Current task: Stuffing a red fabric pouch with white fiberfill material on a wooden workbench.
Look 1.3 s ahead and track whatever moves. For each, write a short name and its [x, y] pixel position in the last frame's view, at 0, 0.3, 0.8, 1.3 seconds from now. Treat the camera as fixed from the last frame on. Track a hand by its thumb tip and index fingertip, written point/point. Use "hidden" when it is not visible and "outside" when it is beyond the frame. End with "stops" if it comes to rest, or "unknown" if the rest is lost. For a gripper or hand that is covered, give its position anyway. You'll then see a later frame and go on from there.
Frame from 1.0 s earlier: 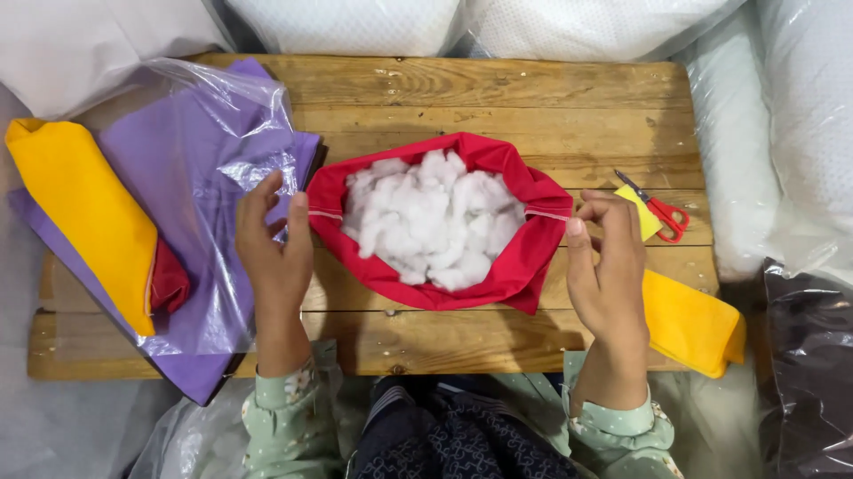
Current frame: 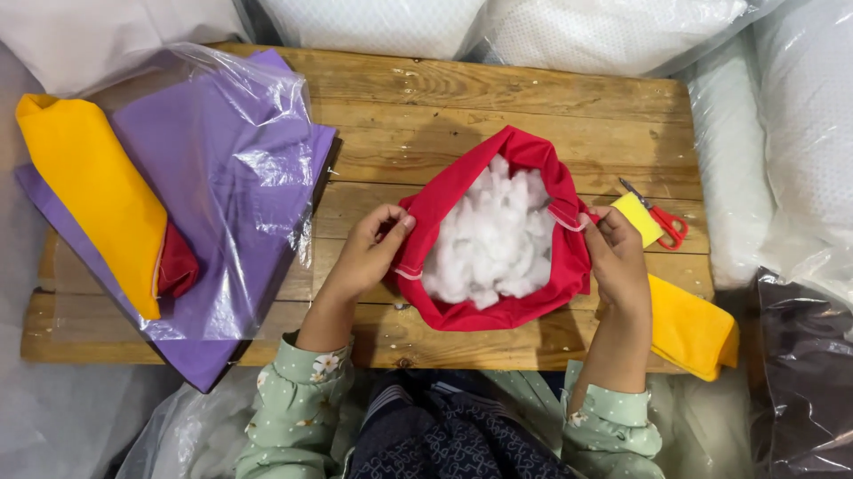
red fabric pouch with white fiberfill: [490, 232] [491, 235] [472, 239] [476, 248]
left hand: [410, 224]/[414, 225] [376, 211]/[384, 211] [376, 226]/[390, 214] [394, 195]/[390, 183]
right hand: [581, 217]/[578, 218] [607, 211]/[608, 215] [582, 226]/[547, 209] [567, 218]/[560, 181]

